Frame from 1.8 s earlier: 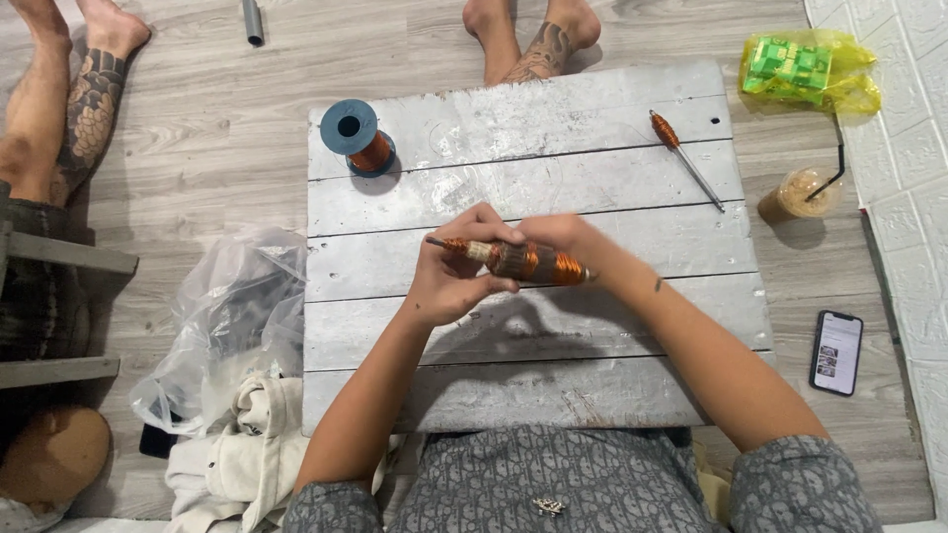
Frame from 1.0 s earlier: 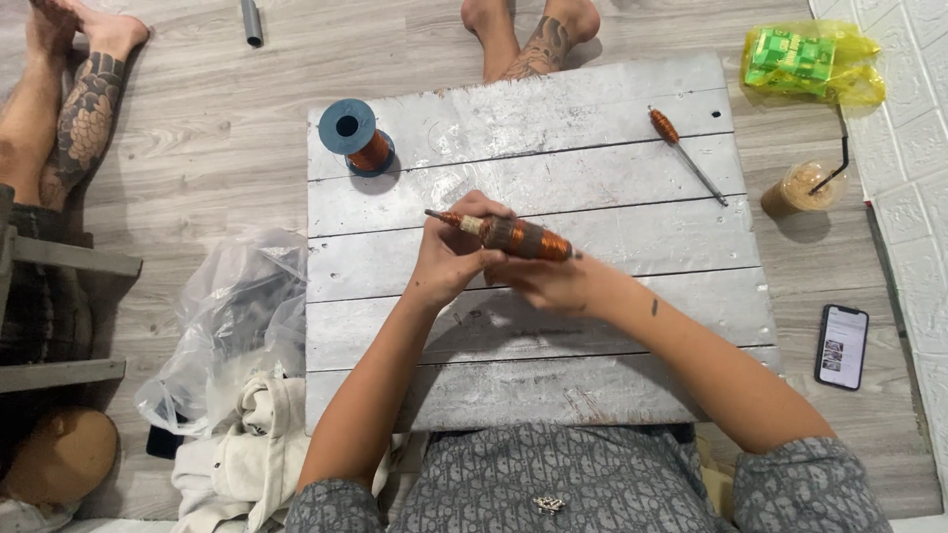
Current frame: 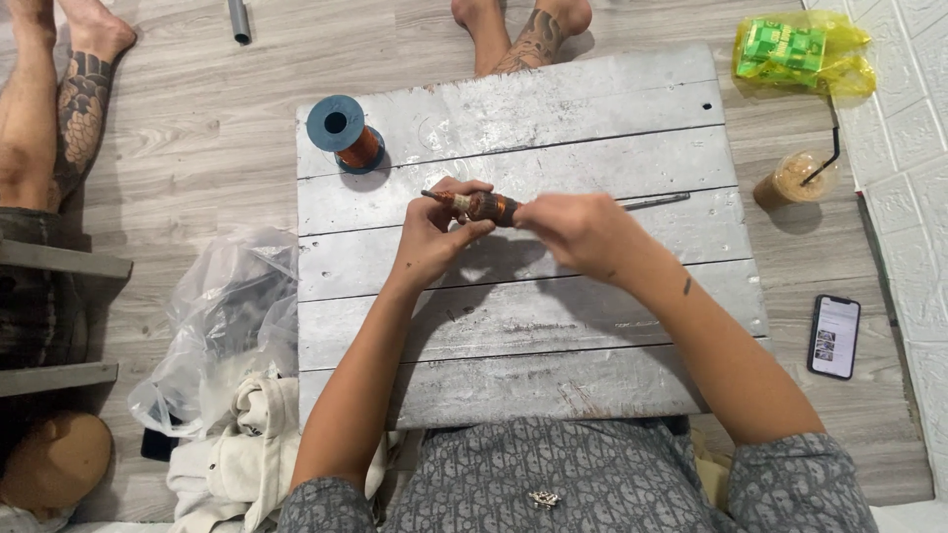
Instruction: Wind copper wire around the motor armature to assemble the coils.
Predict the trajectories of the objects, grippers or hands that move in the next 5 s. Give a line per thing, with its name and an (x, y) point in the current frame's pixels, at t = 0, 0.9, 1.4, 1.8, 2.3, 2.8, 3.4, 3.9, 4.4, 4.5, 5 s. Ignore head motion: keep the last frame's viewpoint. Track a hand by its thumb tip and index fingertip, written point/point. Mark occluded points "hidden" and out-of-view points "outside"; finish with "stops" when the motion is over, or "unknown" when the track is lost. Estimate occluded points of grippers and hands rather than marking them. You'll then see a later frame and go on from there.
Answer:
copper-wound motor armature: (489, 207) (480, 207) (490, 220) (454, 177) (365, 152) (347, 152) (300, 150) (300, 151) (276, 153) (267, 155) (213, 163)
thin metal rod with copper wire bundle: (634, 204) (570, 234) (589, 204) (563, 204) (571, 179) (569, 178) (585, 175) (580, 170) (608, 153) (608, 152) (604, 183)
left hand: (495, 226)/(488, 202) (494, 224)/(478, 216) (482, 232)/(493, 191) (439, 186)/(443, 154) (354, 163)/(356, 138) (325, 165)/(331, 137) (278, 167)/(283, 143) (277, 166)/(282, 142) (256, 167)/(261, 143) (246, 170)/(250, 146) (193, 181)/(198, 164)
right hand: (529, 226)/(521, 226) (525, 223)/(518, 218) (520, 223)/(511, 229) (510, 229)/(503, 219) (568, 185)/(551, 180) (552, 177)/(560, 167) (575, 169)/(568, 169) (572, 172)/(574, 166) (593, 162)/(608, 146) (594, 162)/(609, 150) (597, 177)/(595, 182)

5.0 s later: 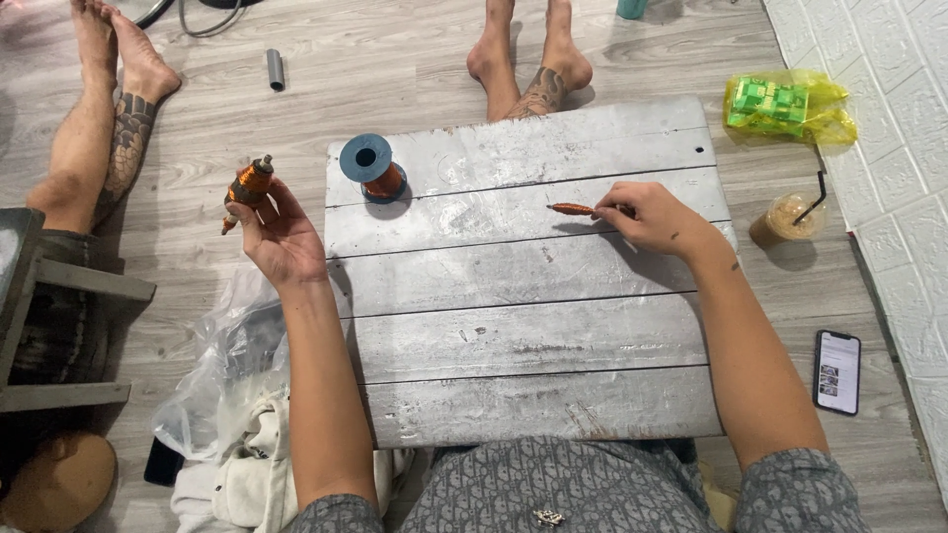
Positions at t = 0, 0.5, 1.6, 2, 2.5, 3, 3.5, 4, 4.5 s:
copper-wound motor armature: (247, 188) (249, 186) (195, 214) (159, 211) (81, 221) (105, 214) (289, 177) (445, 190) (466, 219)
thin metal rod with copper wire bundle: (604, 213) (612, 182) (677, 169) (684, 255) (749, 209) (723, 183) (694, 197) (686, 200) (686, 200)
left hand: (228, 204)/(234, 189) (229, 200)/(234, 198) (179, 230)/(192, 218) (145, 232)/(144, 221) (65, 248)/(69, 224) (84, 239)/(91, 225) (271, 194)/(284, 168) (457, 199)/(439, 175) (491, 231)/(468, 203)
right hand: (598, 208)/(596, 213) (604, 187)/(613, 180) (669, 154)/(669, 166) (667, 261)/(662, 277) (741, 203)/(738, 214) (717, 177)/(727, 170) (700, 222)/(687, 197) (503, 262)/(495, 200) (503, 262)/(485, 277)

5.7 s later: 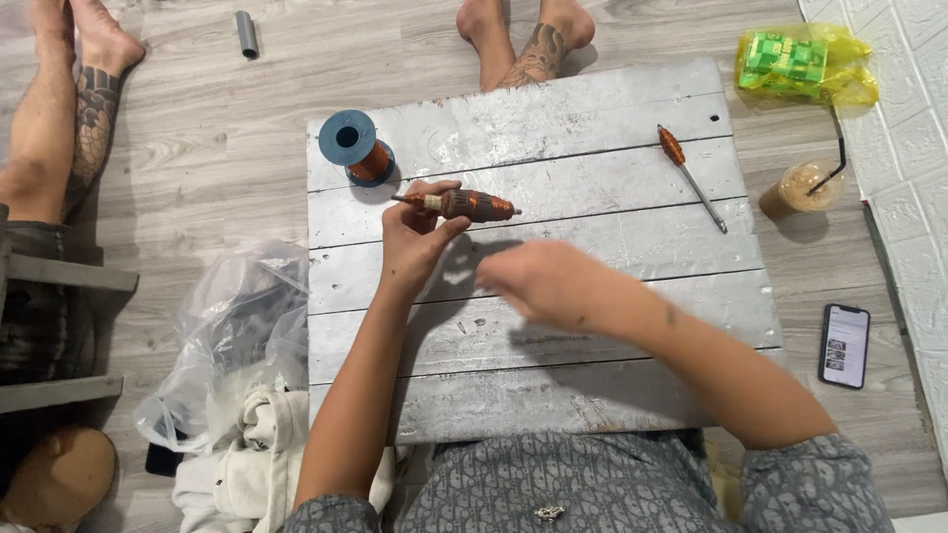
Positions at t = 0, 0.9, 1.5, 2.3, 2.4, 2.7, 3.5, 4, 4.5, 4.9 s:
copper-wound motor armature: (461, 204) (477, 228) (486, 224) (499, 232) (500, 236) (478, 205) (498, 238) (484, 234) (481, 218) (483, 223)
thin metal rod with copper wire bundle: (692, 176) (692, 176) (667, 196) (574, 246) (572, 247) (573, 244) (559, 207) (535, 220) (548, 244) (602, 237)
left hand: (474, 222)/(460, 185) (481, 247)/(475, 205) (493, 244)/(485, 201) (503, 248)/(498, 209) (504, 256)/(501, 214) (482, 219)/(472, 183) (501, 252)/(504, 209) (494, 251)/(492, 215) (484, 238)/(481, 201) (498, 238)/(495, 205)
right hand: (488, 282)/(481, 289) (512, 183)/(510, 202) (523, 193)/(509, 195) (530, 198)/(522, 209) (531, 197)/(522, 212) (490, 258)/(491, 273) (509, 252)/(507, 249) (534, 223)/(527, 234) (497, 277)/(495, 284) (534, 229)/(534, 230)

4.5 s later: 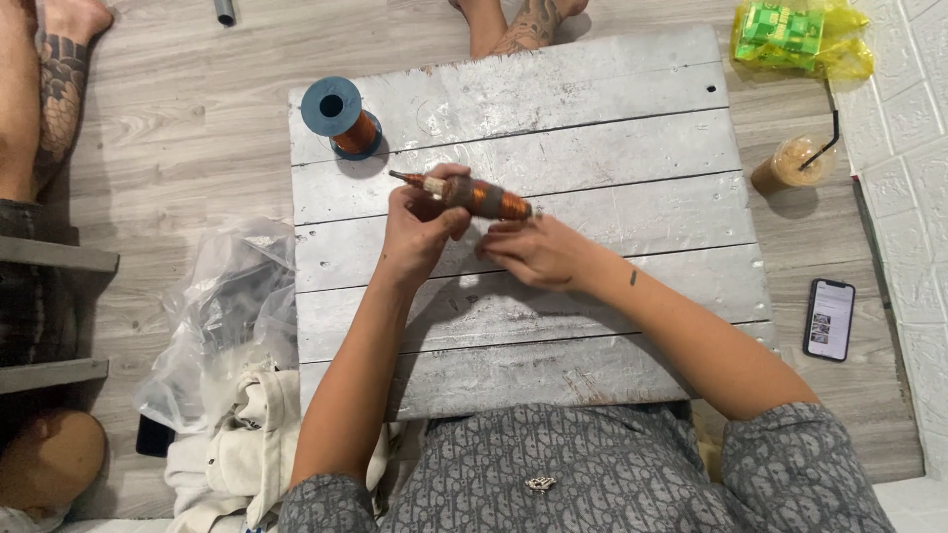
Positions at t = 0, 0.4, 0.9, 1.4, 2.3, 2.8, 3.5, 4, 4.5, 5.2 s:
copper-wound motor armature: (470, 195) (472, 201) (471, 194) (453, 177) (463, 181) (510, 168) (499, 176) (472, 179) (421, 161) (380, 148)
thin metal rod with copper wire bundle: (539, 222) (595, 213) (591, 177) (552, 204) (549, 184) (549, 184) (549, 184) (544, 188) (577, 153) (575, 150)
left hand: (473, 216)/(470, 177) (488, 216)/(484, 182) (468, 207)/(473, 165) (467, 189)/(456, 172) (454, 186)/(450, 159) (527, 214)/(488, 153) (503, 202)/(488, 139) (486, 184)/(469, 153) (441, 169)/(410, 138) (402, 154)/(377, 131)
right hand: (487, 257)/(485, 264) (525, 207)/(525, 207) (493, 228)/(496, 226) (473, 229)/(465, 225) (479, 208)/(494, 233) (528, 158)/(530, 192) (495, 179)/(516, 212) (509, 218)/(505, 187) (588, 153)/(584, 159) (574, 147)/(582, 146)

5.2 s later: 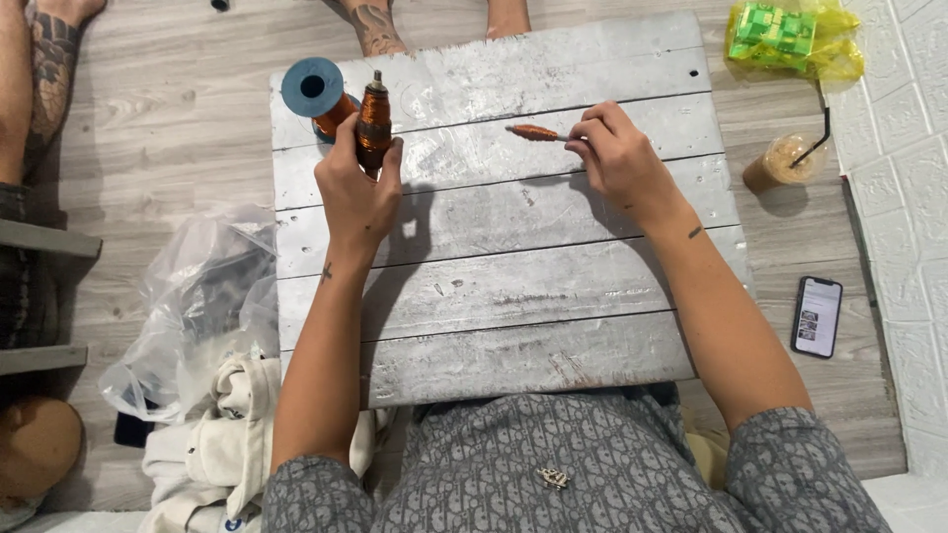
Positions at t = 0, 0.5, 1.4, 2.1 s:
thin metal rod with copper wire bundle: (569, 139) (574, 136) (634, 118) (651, 134)
left hand: (395, 140)/(371, 116) (402, 147)/(383, 129) (402, 146)/(398, 140) (393, 144)/(387, 137)
right hand: (568, 139)/(576, 138) (579, 137)/(581, 132) (613, 112)/(632, 110) (630, 125)/(631, 114)

